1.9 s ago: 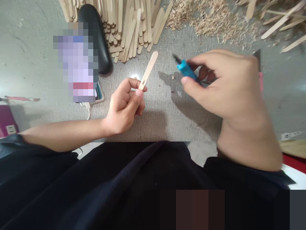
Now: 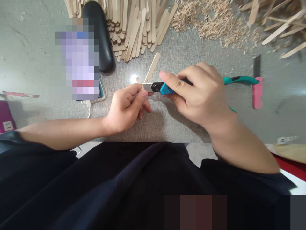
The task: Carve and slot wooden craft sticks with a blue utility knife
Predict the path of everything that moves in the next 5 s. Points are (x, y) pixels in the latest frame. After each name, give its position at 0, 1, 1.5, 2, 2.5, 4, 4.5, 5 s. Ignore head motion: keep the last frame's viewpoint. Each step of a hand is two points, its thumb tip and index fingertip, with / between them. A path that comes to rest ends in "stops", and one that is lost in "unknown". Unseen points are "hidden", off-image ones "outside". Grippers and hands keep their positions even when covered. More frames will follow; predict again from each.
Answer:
blue utility knife: (173, 88) (177, 85) (177, 85) (177, 87) (180, 83) (181, 84) (182, 83) (177, 88)
right hand: (163, 91)/(155, 75) (167, 89)/(159, 73) (166, 90)/(159, 72) (168, 89)/(158, 74) (170, 87)/(163, 68) (172, 86)/(163, 70) (172, 86)/(164, 68) (172, 88)/(158, 77)

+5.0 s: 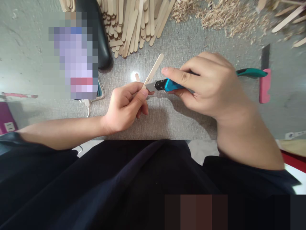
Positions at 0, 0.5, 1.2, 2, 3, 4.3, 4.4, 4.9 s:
blue utility knife: (177, 84) (178, 83) (179, 83) (178, 84) (186, 72) (199, 58) (197, 59) (210, 50)
slotted wooden craft stick: (148, 80) (147, 79) (148, 80) (148, 80) (147, 81) (145, 80) (142, 78) (142, 85)
left hand: (156, 87)/(149, 100) (156, 87)/(152, 97) (155, 87)/(151, 98) (153, 87)/(151, 99) (154, 87)/(152, 98) (153, 86)/(149, 98) (149, 84)/(142, 101) (138, 84)/(139, 113)
right hand: (172, 84)/(157, 73) (174, 80)/(159, 70) (174, 81)/(157, 72) (173, 82)/(157, 72) (171, 78)/(166, 58) (178, 69)/(183, 41) (177, 70)/(184, 45) (182, 63)/(195, 44)

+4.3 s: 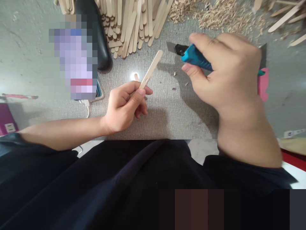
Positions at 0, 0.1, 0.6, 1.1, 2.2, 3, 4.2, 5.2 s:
blue utility knife: (197, 58) (195, 59) (208, 49) (209, 52) (188, 63) stops
slotted wooden craft stick: (145, 80) (142, 78) (142, 85) (128, 73) (130, 72) (136, 77) (149, 82) (150, 87)
slotted wooden craft stick: (137, 78) (137, 78) (137, 78) (137, 78) (137, 78) (152, 93) (169, 96) hidden
left hand: (152, 86)/(148, 98) (148, 83)/(142, 101) (138, 84)/(139, 112) (125, 70)/(130, 100) (133, 75)/(140, 95) (137, 82)/(149, 93) (148, 92)/(152, 99) (150, 97)/(147, 110)
right hand: (177, 69)/(181, 41) (176, 70)/(182, 45) (180, 63)/(193, 44) (189, 65)/(189, 49) (152, 94)/(152, 81) (156, 94)/(155, 99) (164, 100)/(161, 104) (183, 132)/(154, 102)

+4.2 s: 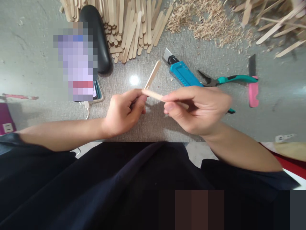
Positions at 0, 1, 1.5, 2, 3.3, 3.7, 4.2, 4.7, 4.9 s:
slotted wooden craft stick: (147, 86) (149, 91) (153, 96) (153, 96) (154, 100) (154, 100) (154, 100) (158, 102) (157, 106)
slotted wooden craft stick: (165, 100) hidden hidden (168, 113) (156, 103) (156, 103) (156, 99) (151, 100) (154, 98)
left hand: (146, 96)/(151, 102) (148, 100)/(145, 113) (153, 106)/(147, 116) (151, 105)/(146, 115) (151, 110)/(154, 111) (151, 108)/(154, 111) (154, 108)/(154, 111) (154, 110)/(154, 111) (153, 113)/(152, 117)
right hand: (161, 103)/(159, 107) (178, 134)/(152, 105) unknown

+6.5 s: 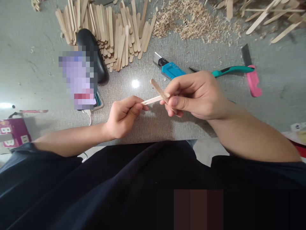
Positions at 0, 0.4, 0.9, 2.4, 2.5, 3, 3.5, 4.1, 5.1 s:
blue utility knife: (174, 72) (174, 72) (174, 72) (174, 72) (174, 72) (174, 72) (174, 72) (175, 74) (167, 89)
slotted wooden craft stick: (145, 102) (151, 106) (151, 107) (152, 104) (152, 104) (151, 106) (150, 106) (146, 99) (146, 97)
slotted wooden craft stick: (164, 96) (150, 104) (148, 108) (150, 99) (150, 99) (148, 102) (147, 103) (143, 97) (143, 96)
left hand: (145, 106)/(147, 114) (148, 111)/(150, 116) (148, 114)/(151, 118) (149, 117)/(147, 91) (149, 117)/(149, 94) (146, 107)/(150, 108) (149, 113)/(154, 105) (147, 103)/(143, 97) (147, 101)/(147, 95)
right hand: (162, 110)/(165, 106) (150, 120)/(156, 114) (148, 115)/(155, 109) (154, 107)/(156, 108) (154, 107)/(156, 109) (151, 110)/(151, 110) (154, 105)/(154, 111) (170, 75)/(169, 74) (147, 104)/(154, 97)

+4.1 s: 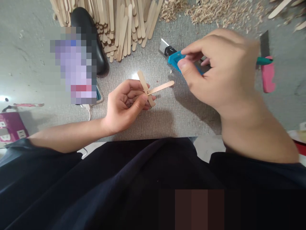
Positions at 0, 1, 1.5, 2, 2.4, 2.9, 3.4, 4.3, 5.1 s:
blue utility knife: (184, 64) (177, 81) (183, 79) (174, 93) (166, 98) stops
slotted wooden craft stick: (149, 93) (149, 91) (152, 94) (145, 84) stops
slotted wooden craft stick: (146, 90) (146, 89) (148, 92) (141, 86) stops
left hand: (151, 97)/(146, 91) (151, 95)/(151, 89) (155, 100)/(151, 101) (153, 88)/(146, 90) (151, 88)/(143, 90) stops
right hand: (177, 66)/(176, 64) (150, 98)/(159, 91) (152, 94)/(162, 91) (164, 101)/(157, 93) (155, 101)/(157, 104) (154, 101)/(156, 104) (155, 101)/(152, 102) (152, 103)/(152, 105) (152, 104)/(156, 107)

